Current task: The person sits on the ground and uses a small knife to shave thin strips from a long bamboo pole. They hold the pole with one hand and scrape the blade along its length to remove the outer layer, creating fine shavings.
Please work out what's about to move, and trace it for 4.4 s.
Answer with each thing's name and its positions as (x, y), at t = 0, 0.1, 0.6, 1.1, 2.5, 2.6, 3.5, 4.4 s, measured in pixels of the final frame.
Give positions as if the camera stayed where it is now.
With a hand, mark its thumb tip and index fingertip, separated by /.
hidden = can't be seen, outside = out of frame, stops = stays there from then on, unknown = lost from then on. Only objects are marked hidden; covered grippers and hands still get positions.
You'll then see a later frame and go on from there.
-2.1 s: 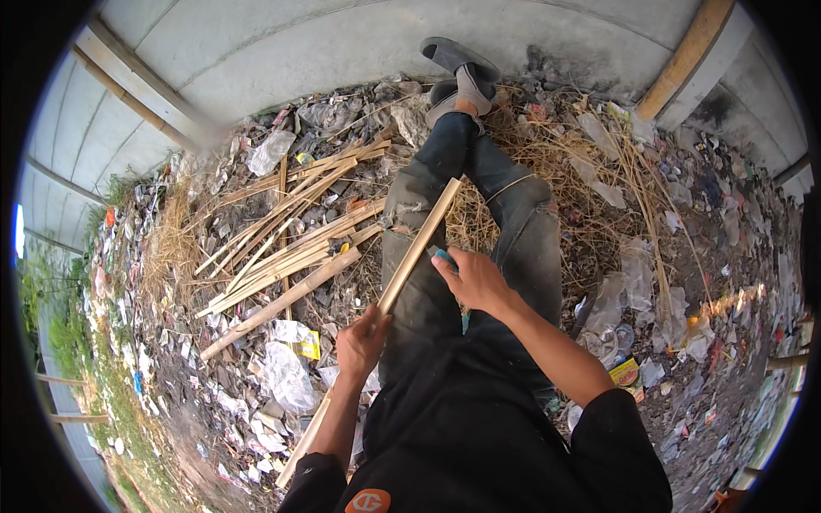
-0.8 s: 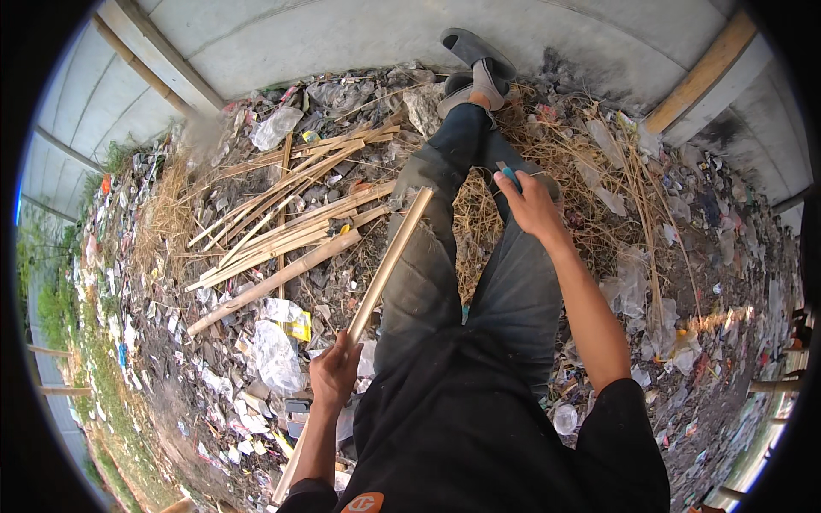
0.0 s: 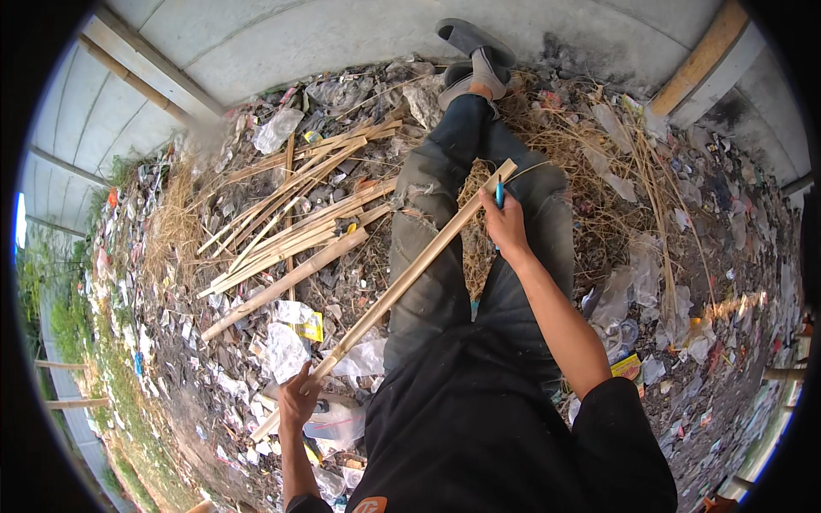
long flat bamboo strip: (382, 304) (380, 305) (381, 304) (387, 305) (412, 276) (412, 276) (415, 270) (418, 263)
small blue utility knife: (499, 194) (488, 202) (478, 213) (460, 224) (453, 218) (442, 238) (441, 250) (454, 222)
left hand: (320, 382)/(308, 361) (320, 382)/(307, 361) (325, 381)/(312, 361) (342, 378)/(329, 366) (392, 334)/(375, 326) (394, 333)/(377, 326) (397, 316)/(379, 310) (402, 313)/(384, 309)
right hand: (481, 190)/(483, 204) (478, 203)/(484, 210) (474, 215)/(481, 224) (452, 229)/(464, 237) (454, 209)/(468, 222) (438, 238)/(455, 247) (435, 252)/(450, 263) (447, 224)/(456, 237)

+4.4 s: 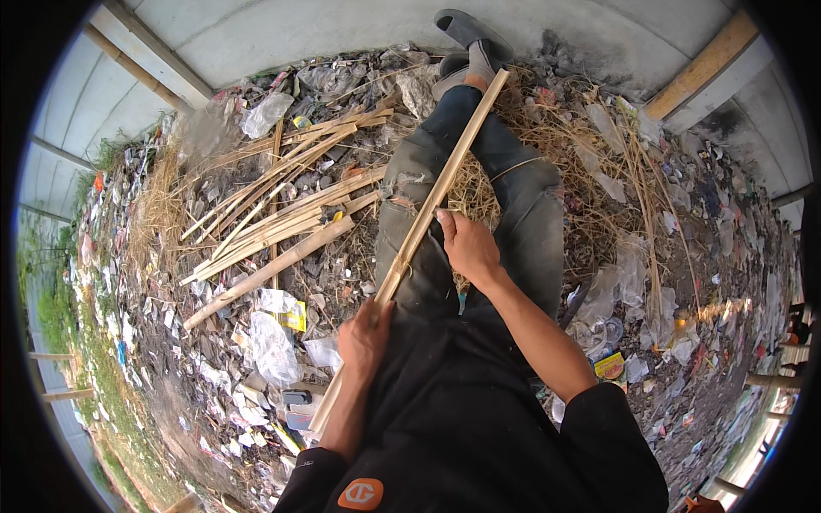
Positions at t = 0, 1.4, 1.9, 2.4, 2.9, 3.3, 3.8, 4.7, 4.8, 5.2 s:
small blue utility knife: (444, 213) (427, 250) (429, 250) (478, 199) (430, 242) (428, 255) (437, 247) (446, 261) (437, 264) (439, 250)
right hand: (437, 215)/(445, 228) (403, 261)/(429, 259) (410, 271)/(425, 273) (456, 217)/(479, 207) (426, 242)/(443, 259) (419, 255)/(435, 276) (413, 257)/(439, 266) (436, 256)/(445, 270) (428, 264)/(440, 273) (427, 252)/(438, 245)

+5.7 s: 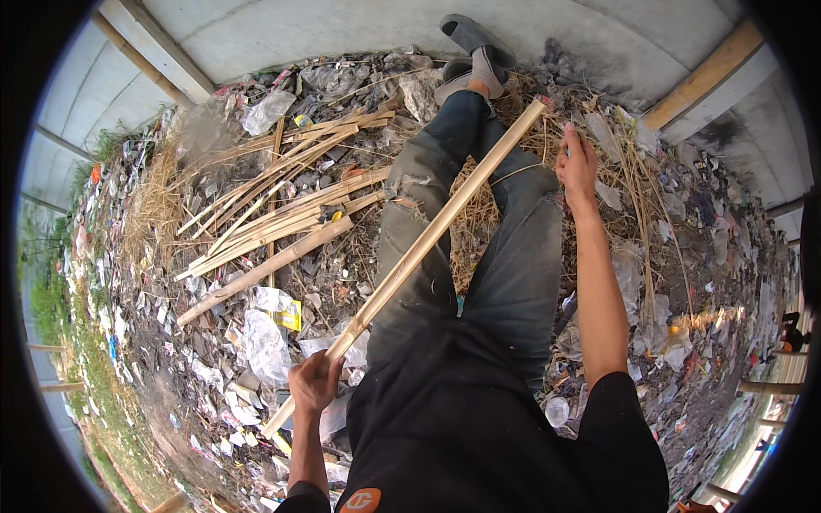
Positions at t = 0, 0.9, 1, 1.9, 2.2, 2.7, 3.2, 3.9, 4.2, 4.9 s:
long flat bamboo strip: (399, 274) (449, 202) (449, 200) (431, 191) (432, 191) (429, 210) (417, 206) (425, 234) (435, 254) (426, 264)
small blue utility knife: (567, 139) (446, 240) (448, 236) (430, 269) (418, 274) (408, 283) (416, 275) (429, 275) (493, 204) (430, 282)
left hand: (339, 360)/(329, 355) (411, 290)/(403, 267) (412, 289)/(406, 265) (398, 284)/(379, 269) (402, 283)/(387, 278) (398, 281)/(383, 276) (402, 275)/(396, 277) (409, 290)/(400, 286) (411, 309)/(401, 302) (412, 301)/(406, 284)
right hand: (565, 126)/(559, 148) (412, 253)/(423, 249) (418, 244)/(426, 248) (419, 269)/(432, 283) (411, 278)/(414, 292) (402, 287)/(404, 293) (407, 282)/(418, 280) (418, 280)/(439, 280) (488, 203)/(484, 226) (423, 289)/(436, 291)

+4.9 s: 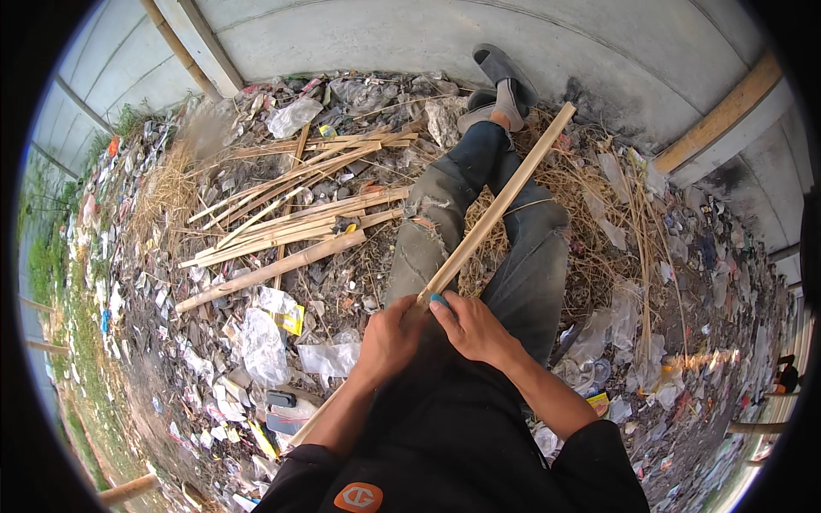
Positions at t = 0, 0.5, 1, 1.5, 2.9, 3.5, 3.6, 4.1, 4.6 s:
long flat bamboo strip: (436, 283) (419, 312) (399, 272) (343, 147) (564, 49) (573, 61) (574, 61) (566, 71) (572, 74)
small blue utility knife: (439, 300) (506, 224) (566, 218) (539, 206) (622, 182) (617, 91) (613, 91) (603, 91) (607, 105)
left hand: (420, 317)/(415, 300) (403, 340)/(395, 325) (380, 306)/(371, 286) (381, 186)/(360, 134) unknown
right hand: (432, 306)/(443, 310) (503, 224)/(505, 244) (533, 210)/(545, 205) (503, 214)/(511, 194) (594, 172)/(589, 165) (604, 92)/(622, 96) (600, 93)/(619, 96) (589, 96)/(611, 104) (594, 110)/(610, 128)

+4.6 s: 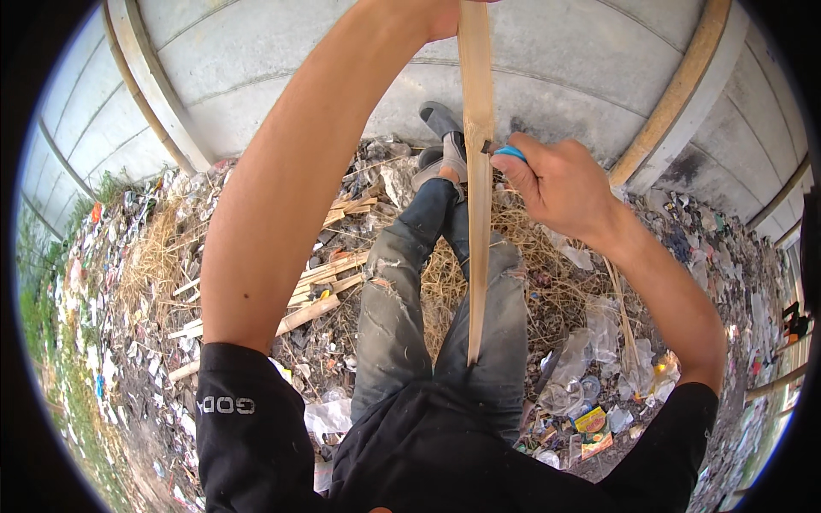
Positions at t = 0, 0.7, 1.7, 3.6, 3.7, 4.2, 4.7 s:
long flat bamboo strip: (478, 131) (437, 133) (432, 157) (444, 158) (442, 158) (433, 168) (422, 165)
small blue utility knife: (509, 153) (510, 264) (489, 325) (481, 213) (475, 211) (479, 283) (474, 282)
right hand: (493, 162)/(519, 171) (497, 274)/(515, 272) (481, 332)/(497, 328) (473, 225)/(492, 219) (472, 225)/(490, 218) (477, 293)/(491, 287) (473, 288)/(484, 281)

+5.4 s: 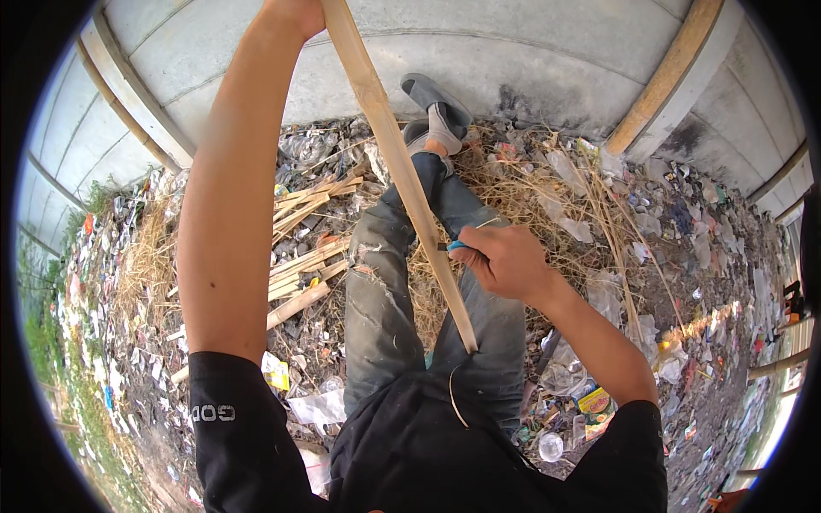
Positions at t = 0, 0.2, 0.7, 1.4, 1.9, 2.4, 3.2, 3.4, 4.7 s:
long flat bamboo strip: (389, 139) (363, 150) (316, 173) (324, 271) (388, 304) (381, 312) (366, 316) (361, 355) (364, 347)
small blue utility knife: (457, 246) (439, 268) (497, 303) (432, 246) (426, 265) (418, 260) (398, 298) (515, 189) (436, 249)
left hand: outside outside outside (175, 356)/(181, 341) (324, 399)/(338, 390) (378, 327)/(377, 341) (364, 325)/(355, 338) (357, 366)/(344, 377) (357, 366)/(348, 376)
right hand: (448, 261)/(466, 255) (444, 274)/(458, 269) (479, 316)/(492, 313) (400, 239)/(420, 225) (402, 260)/(406, 254) (401, 269)/(411, 269) (391, 302)/(412, 296) (513, 186)/(512, 202) (431, 255)/(443, 264)

